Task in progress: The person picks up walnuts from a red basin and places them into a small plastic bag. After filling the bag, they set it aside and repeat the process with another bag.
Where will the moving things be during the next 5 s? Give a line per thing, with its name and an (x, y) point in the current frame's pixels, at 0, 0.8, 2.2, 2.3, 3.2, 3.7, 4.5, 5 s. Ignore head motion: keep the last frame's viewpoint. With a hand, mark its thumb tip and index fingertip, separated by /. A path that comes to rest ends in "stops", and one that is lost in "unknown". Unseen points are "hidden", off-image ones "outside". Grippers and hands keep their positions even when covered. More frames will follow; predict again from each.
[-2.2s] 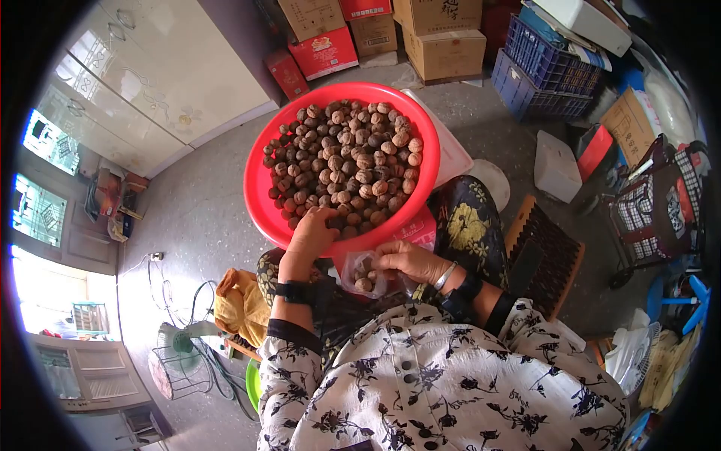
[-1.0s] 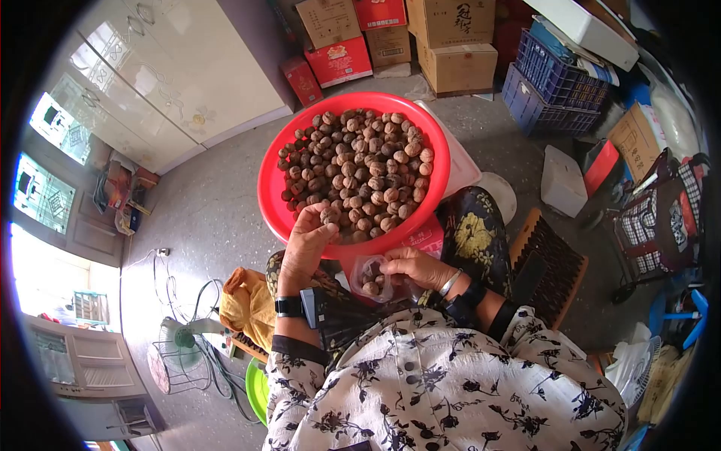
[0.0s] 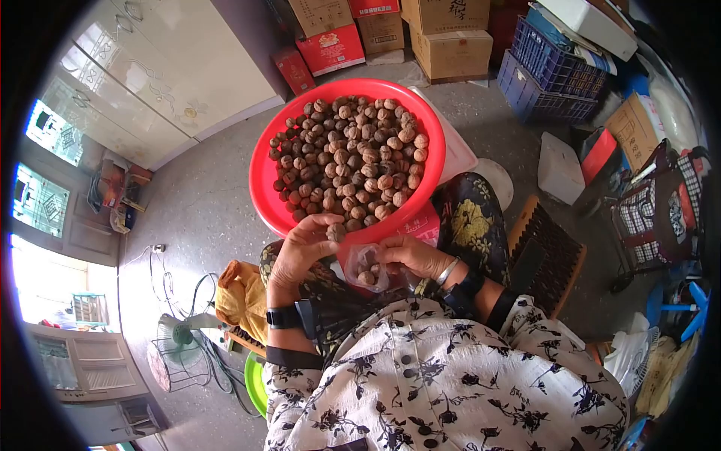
brown walnut: hidden hidden hidden hidden hidden hidden (335, 205) (352, 242)
left hand: (336, 242)/(334, 216) (330, 226)/(326, 215) (324, 215)/(322, 197) (325, 215)/(323, 197) (336, 225)/(337, 210) (343, 226)/(344, 213) (330, 210)/(335, 196) (347, 248)/(356, 232)

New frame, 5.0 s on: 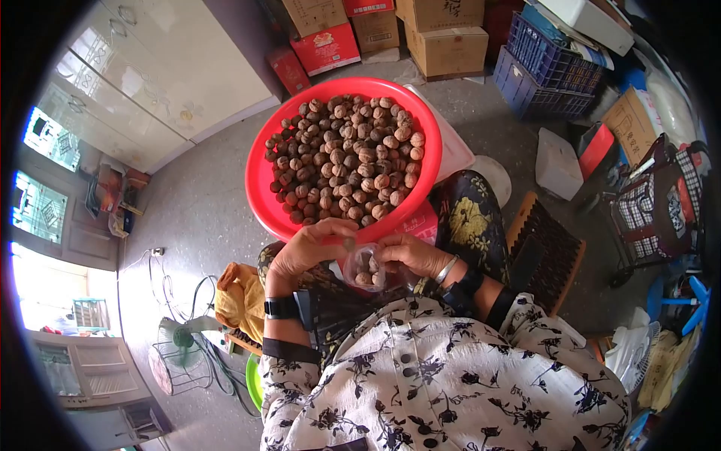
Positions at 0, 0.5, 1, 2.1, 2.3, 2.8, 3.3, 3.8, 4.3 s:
brown walnut: hidden hidden hidden (333, 201) (336, 209) (366, 264) hidden hidden hidden
left hand: (344, 249)/(353, 232) (335, 225)/(335, 210) (357, 227)/(344, 223) (330, 207)/(333, 189) (334, 217)/(336, 198) (352, 260)/(361, 235) (313, 222)/(312, 208) (323, 225)/(316, 219) (323, 220)/(317, 215)

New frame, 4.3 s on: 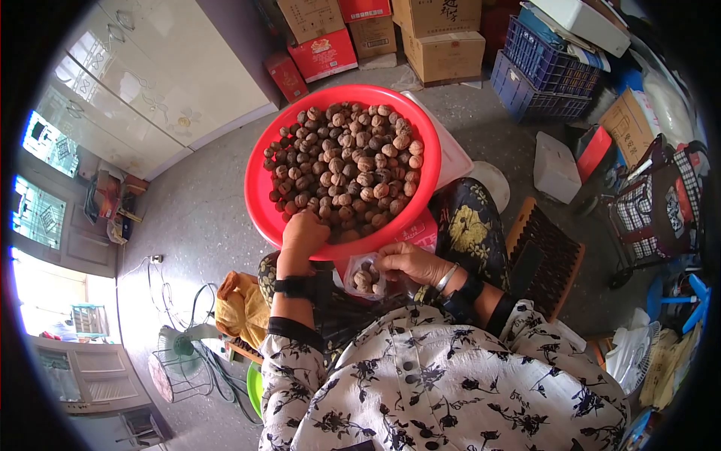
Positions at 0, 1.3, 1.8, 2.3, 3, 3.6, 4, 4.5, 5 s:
brown walnut: hidden (320, 202) (316, 211) (345, 251) (327, 249) hidden hidden hidden hidden
left hand: (323, 229)/(317, 225) (312, 206)/(319, 192) (311, 213)/(318, 202) (339, 256)/(344, 240) (329, 264)/(332, 232) (351, 261)/(351, 244) (342, 221)/(338, 196) (354, 221)/(349, 205) (330, 196)/(342, 195)

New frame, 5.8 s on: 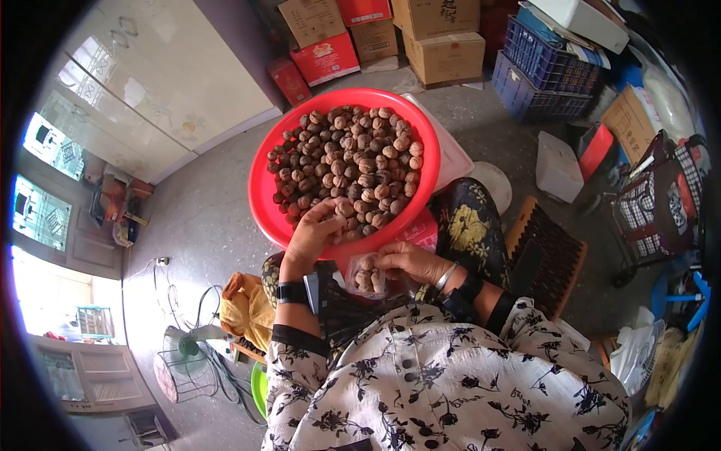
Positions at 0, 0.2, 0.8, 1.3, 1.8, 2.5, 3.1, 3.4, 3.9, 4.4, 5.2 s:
left hand: (344, 218)/(349, 202) (337, 225)/(341, 207) (351, 269)/(352, 254) (355, 270)/(345, 263) (348, 278)/(343, 281) (356, 278)/(352, 255) (348, 267)/(354, 263) (337, 266)/(340, 263) (326, 273)/(329, 273) (342, 276)/(335, 273) (350, 274)/(347, 265)
right hand: (375, 261)/(371, 268) (376, 260)/(369, 265) (377, 262)/(379, 271) (379, 265)/(378, 274) (374, 265)/(377, 271) (376, 269)/(381, 274) (376, 268)/(378, 273) (378, 277)/(376, 267) (377, 268)/(378, 267) stops

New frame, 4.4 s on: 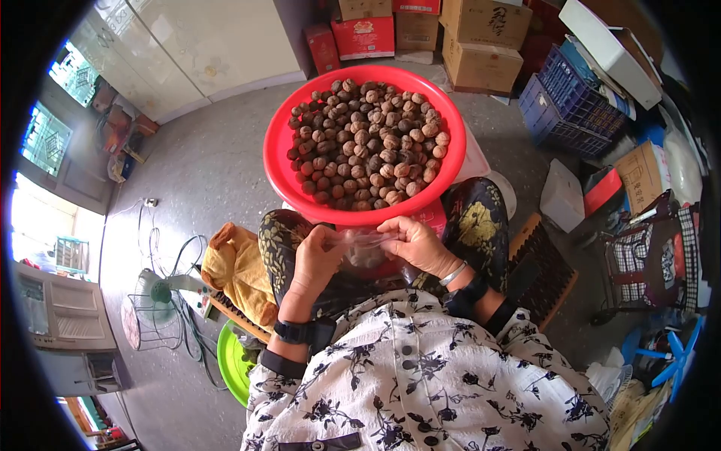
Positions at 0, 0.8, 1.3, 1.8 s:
left hand: (347, 245)/(340, 241) (357, 245)/(355, 235) (356, 247)/(358, 240) (363, 244)/(362, 241)

